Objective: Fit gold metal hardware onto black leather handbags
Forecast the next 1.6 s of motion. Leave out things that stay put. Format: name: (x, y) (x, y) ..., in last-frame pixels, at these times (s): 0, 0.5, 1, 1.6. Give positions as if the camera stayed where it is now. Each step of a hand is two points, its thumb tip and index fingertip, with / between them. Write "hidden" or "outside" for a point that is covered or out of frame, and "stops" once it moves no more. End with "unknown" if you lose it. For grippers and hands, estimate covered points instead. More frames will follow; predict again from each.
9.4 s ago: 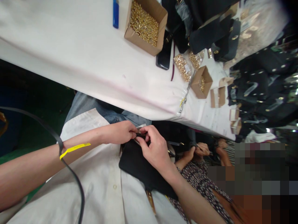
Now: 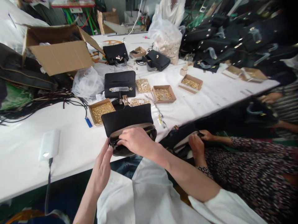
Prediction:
left hand: (110, 146)/(109, 138) (116, 148)/(112, 136) (111, 142)/(111, 133) (113, 148)/(111, 138)
right hand: (118, 143)/(124, 143) (121, 139)/(121, 143) (121, 140)/(120, 143) (115, 147)/(111, 148)

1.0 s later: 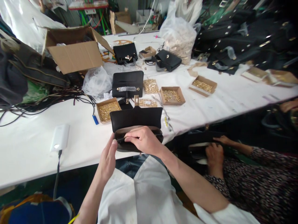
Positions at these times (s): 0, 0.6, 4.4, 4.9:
left hand: (115, 141)/(116, 132) (116, 147)/(115, 137) unknown
right hand: (124, 139)/(124, 143) (118, 146)/(115, 146) (236, 135)/(250, 141) unknown

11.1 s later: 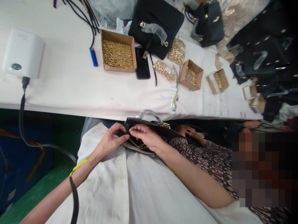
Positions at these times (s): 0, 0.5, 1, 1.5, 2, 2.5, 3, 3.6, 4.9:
left hand: (128, 135)/(127, 133) (128, 134)/(126, 132) (129, 135)/(127, 132) (127, 133)/(127, 128) (126, 133)/(129, 130) (127, 130)/(127, 128) (127, 132)/(130, 129) (126, 133)/(129, 130) (128, 134)/(134, 130)

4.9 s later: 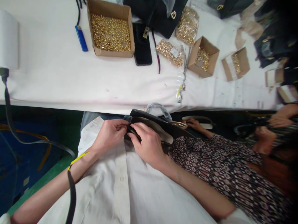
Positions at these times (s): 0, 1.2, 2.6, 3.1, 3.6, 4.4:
left hand: (125, 129)/(132, 125) (126, 137)/(134, 133) (137, 139)/(135, 128) (137, 141)/(134, 141) (141, 137)/(135, 141) (136, 138)/(134, 143)
right hand: (132, 132)/(130, 126) (134, 131)/(131, 126) (143, 133)/(138, 127) (140, 136)/(137, 132) (140, 135)/(137, 127) (140, 136)/(131, 130)

